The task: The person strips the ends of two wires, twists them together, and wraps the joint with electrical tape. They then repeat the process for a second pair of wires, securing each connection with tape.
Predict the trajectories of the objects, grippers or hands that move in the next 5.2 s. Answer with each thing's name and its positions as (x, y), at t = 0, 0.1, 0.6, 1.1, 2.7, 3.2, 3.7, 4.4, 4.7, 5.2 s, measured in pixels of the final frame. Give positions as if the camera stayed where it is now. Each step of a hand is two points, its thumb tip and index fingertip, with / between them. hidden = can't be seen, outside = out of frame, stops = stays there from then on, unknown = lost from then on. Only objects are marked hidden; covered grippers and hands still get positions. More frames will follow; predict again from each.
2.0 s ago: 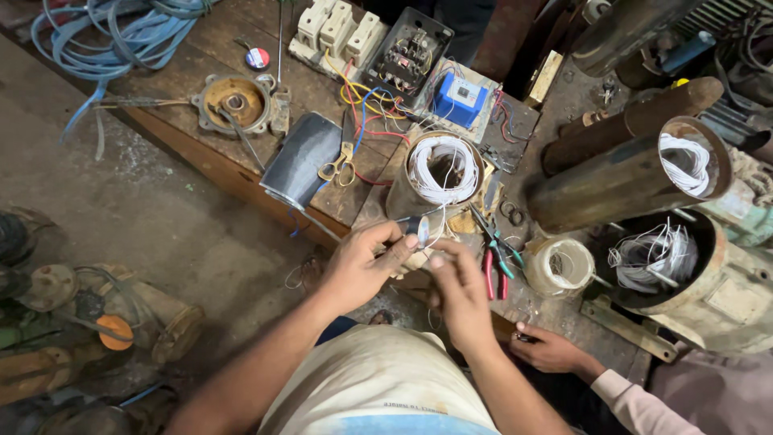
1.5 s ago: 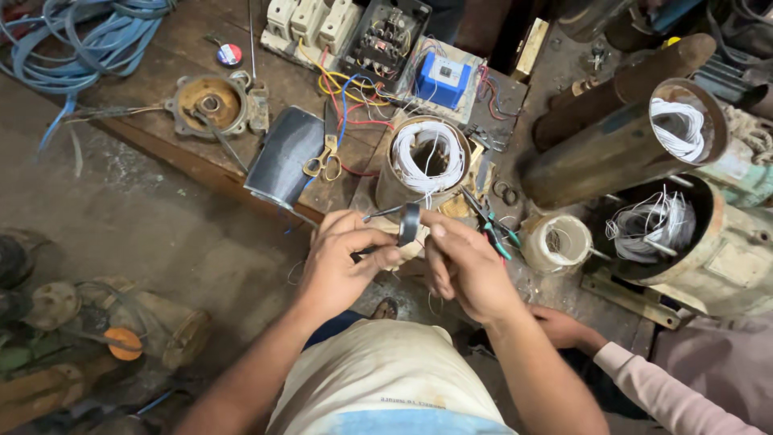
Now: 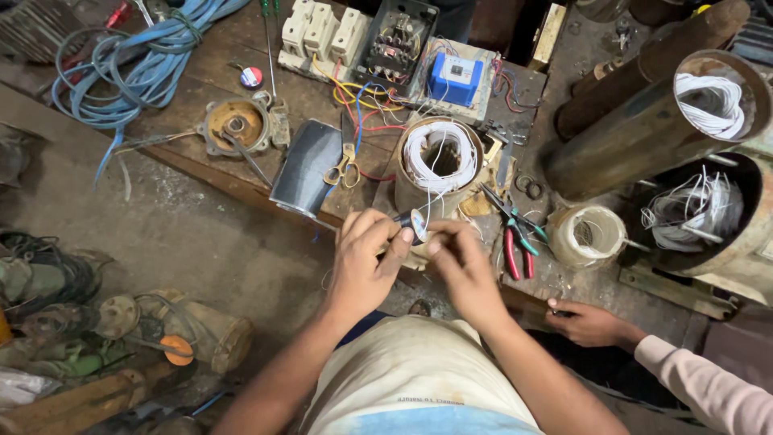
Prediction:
black electrical tape roll: (414, 226) (418, 234) (447, 253) hidden (422, 298) (430, 291) (440, 282) (394, 264) (395, 261) (387, 280)
taped lead wires and cable: (430, 232) (406, 245) (445, 244) (402, 234) (372, 243) hidden hidden (398, 252) (394, 252) (387, 256)
left hand: (410, 234)/(399, 236) (414, 239)/(404, 236) (437, 243)/(430, 243) (405, 225)/(399, 224) (368, 262)/(362, 253) unknown
right hand: (430, 246)/(430, 227) (424, 261)/(426, 247) (440, 266)/(436, 252) (469, 328)/(462, 317) (418, 330)/(420, 321) unknown

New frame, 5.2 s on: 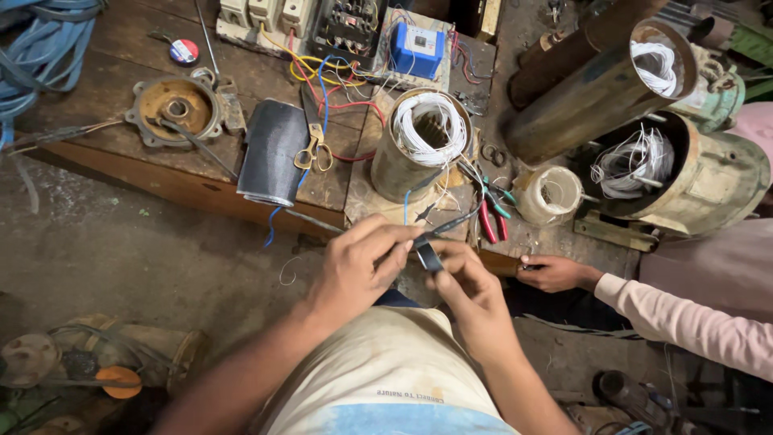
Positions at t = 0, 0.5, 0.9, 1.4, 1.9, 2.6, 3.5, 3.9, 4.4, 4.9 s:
black electrical tape roll: (428, 256) (416, 214) (420, 234) (411, 213) (425, 233) (424, 248) (437, 236) (430, 216) (446, 221) (445, 254)
taped lead wires and cable: (435, 231) (433, 227) (425, 224) (428, 229) (409, 231) (422, 236) (416, 232) (446, 234) (442, 243) (444, 236)
left hand: (406, 245)/(416, 228) (409, 239)/(396, 228) (400, 236)/(394, 214) (416, 232)/(399, 230) (414, 247)/(412, 231) (408, 248)/(403, 237) (424, 251)/(420, 239) (439, 230)/(427, 225) (456, 249)/(437, 235) (431, 241)/(425, 230)
right hand: (435, 279)/(432, 277) (433, 254)/(443, 225) (433, 253)/(435, 249) (435, 249)/(434, 231) (457, 251)/(431, 236) (437, 257)/(436, 259) (464, 251)/(439, 246) (449, 250)/(445, 248) (484, 246)/(459, 228) (462, 255)/(457, 262)

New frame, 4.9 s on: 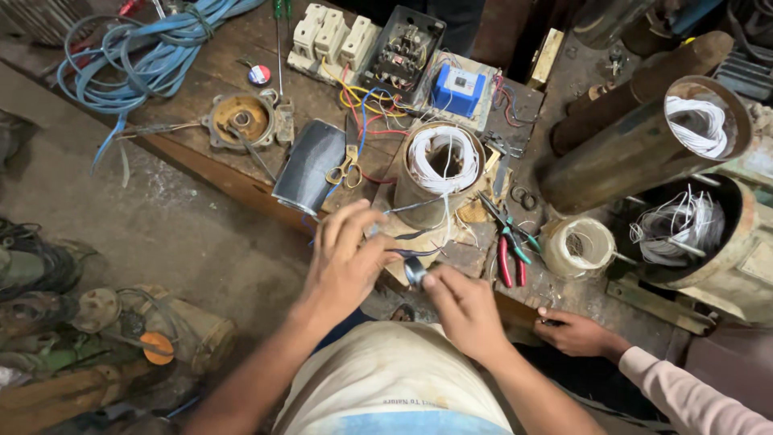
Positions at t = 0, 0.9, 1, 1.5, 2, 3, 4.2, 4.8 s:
black electrical tape roll: (415, 272) (415, 262) (423, 253) (402, 221) (414, 222) (407, 219) (410, 204) (427, 234)
taped lead wires and cable: (408, 251) (408, 244) (407, 232) (416, 239) (389, 242) (412, 237) (382, 230) (404, 220)
left hand: (396, 254)/(391, 243) (399, 242)/(390, 238) (402, 245)/(393, 236) (405, 235)/(393, 236) (410, 245)/(394, 242) (402, 228)/(391, 226) (403, 227)/(391, 223) (399, 221)/(390, 216)
right hand: (430, 275)/(427, 283) (433, 262)/(423, 268) (451, 256)/(426, 258) (420, 255)/(422, 241) (448, 239)/(430, 233) (424, 244)/(421, 242) (443, 214)/(422, 211) (448, 214)/(440, 232)

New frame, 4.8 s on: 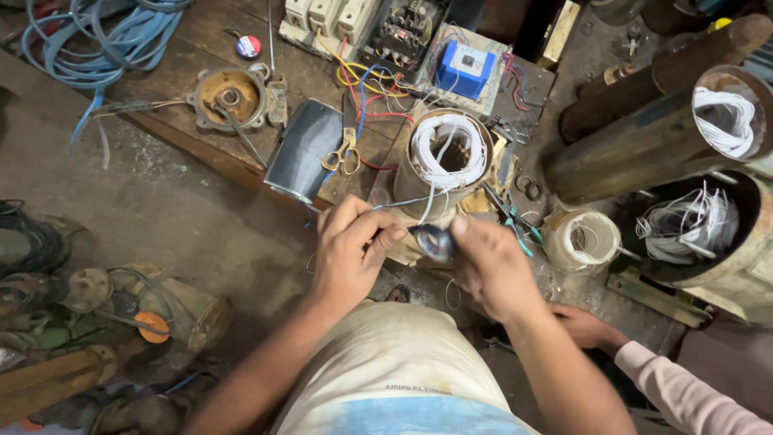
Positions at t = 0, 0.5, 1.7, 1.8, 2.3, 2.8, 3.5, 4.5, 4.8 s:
black electrical tape roll: (434, 243) (419, 231) (459, 295) (463, 300) (505, 245) (538, 202) stops
short motor stator with white windings: (443, 161) (443, 161) (443, 161) (443, 161) (443, 161) (452, 124) (449, 149) (444, 149) (443, 137)
taped lead wires and cable: (408, 227) (416, 223) (430, 229) (434, 235) (418, 221) (418, 221) (418, 221) (354, 175) (356, 186)
left hand: (404, 231)/(394, 224) (415, 235)/(405, 229) (444, 237)/(438, 248) (449, 252)/(439, 250) (421, 166)/(411, 141) (456, 119)/(447, 64) (453, 131)/(473, 74) (335, 181)/(322, 194) (324, 202)/(335, 216)
right hand: (457, 222)/(446, 240) (427, 251)/(425, 246) (489, 386)/(465, 387) (491, 331)/(471, 326) (502, 213)/(522, 181) (456, 179)/(472, 134) (426, 189)/(444, 157) (446, 166)/(459, 169) (420, 147)/(442, 159)

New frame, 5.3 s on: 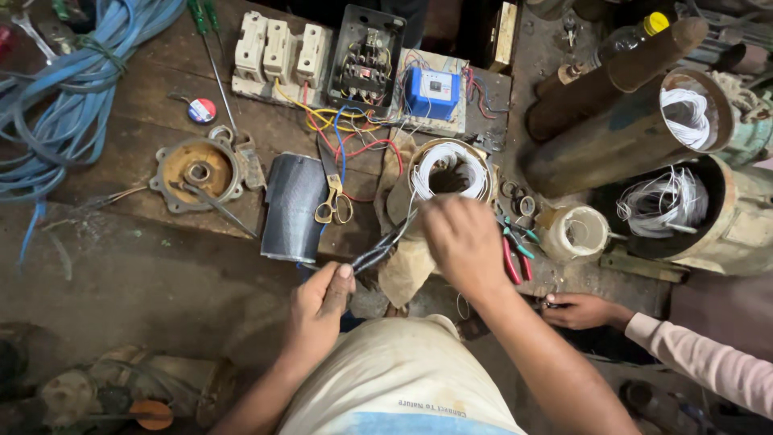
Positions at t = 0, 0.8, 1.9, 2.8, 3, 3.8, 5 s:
taped lead wires and cable: (372, 256) (354, 259) (342, 273) (360, 256) (369, 257) (394, 277) (406, 271)
left hand: (345, 270)/(349, 293) (341, 265)/(332, 283) (330, 277)/(328, 295) (336, 265)/(330, 289) (349, 266)/(356, 284) (385, 284)/(394, 292) (410, 293)/(391, 294)
right hand: (419, 222)/(419, 200) (373, 252)/(344, 231) (365, 265)/(341, 247) (376, 255)/(378, 237) (382, 255)/(380, 240) (416, 276)/(396, 260) (407, 256)/(425, 244)

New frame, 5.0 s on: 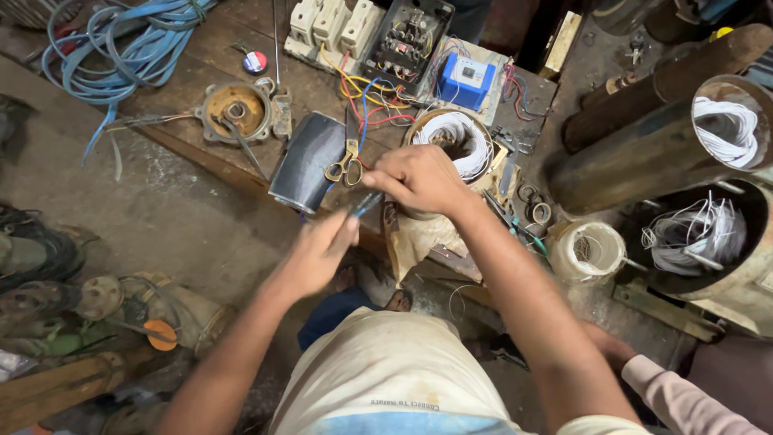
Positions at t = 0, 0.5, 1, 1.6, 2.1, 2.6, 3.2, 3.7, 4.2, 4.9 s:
black electrical tape roll: (541, 213) (541, 213) (488, 237) (409, 272) (365, 282) (371, 295) (345, 269) (334, 242) (338, 237) (340, 228)
taped lead wires and cable: (365, 204) (369, 208) (371, 213) (353, 219) (326, 213) (317, 211) (314, 220) (322, 222) (331, 206) (337, 206)
left hand: (359, 221)/(346, 223) (363, 224)/(343, 244) (362, 235)/(344, 246) (324, 277)/(328, 269) (307, 267)/(305, 250) (291, 263)/(288, 247) (281, 249)/(282, 238) (291, 243)/(287, 253) (287, 249)/(281, 245) (295, 237)/(298, 237)
right hand: (364, 185)/(389, 183) (370, 168)/(387, 173) (546, 204)/(554, 198) (377, 281)/(396, 249) (329, 291)/(334, 280) (321, 296)/(332, 290) (290, 274)/(292, 265) (305, 263)/(315, 236) (293, 247)/(307, 220) (310, 232)/(307, 222)

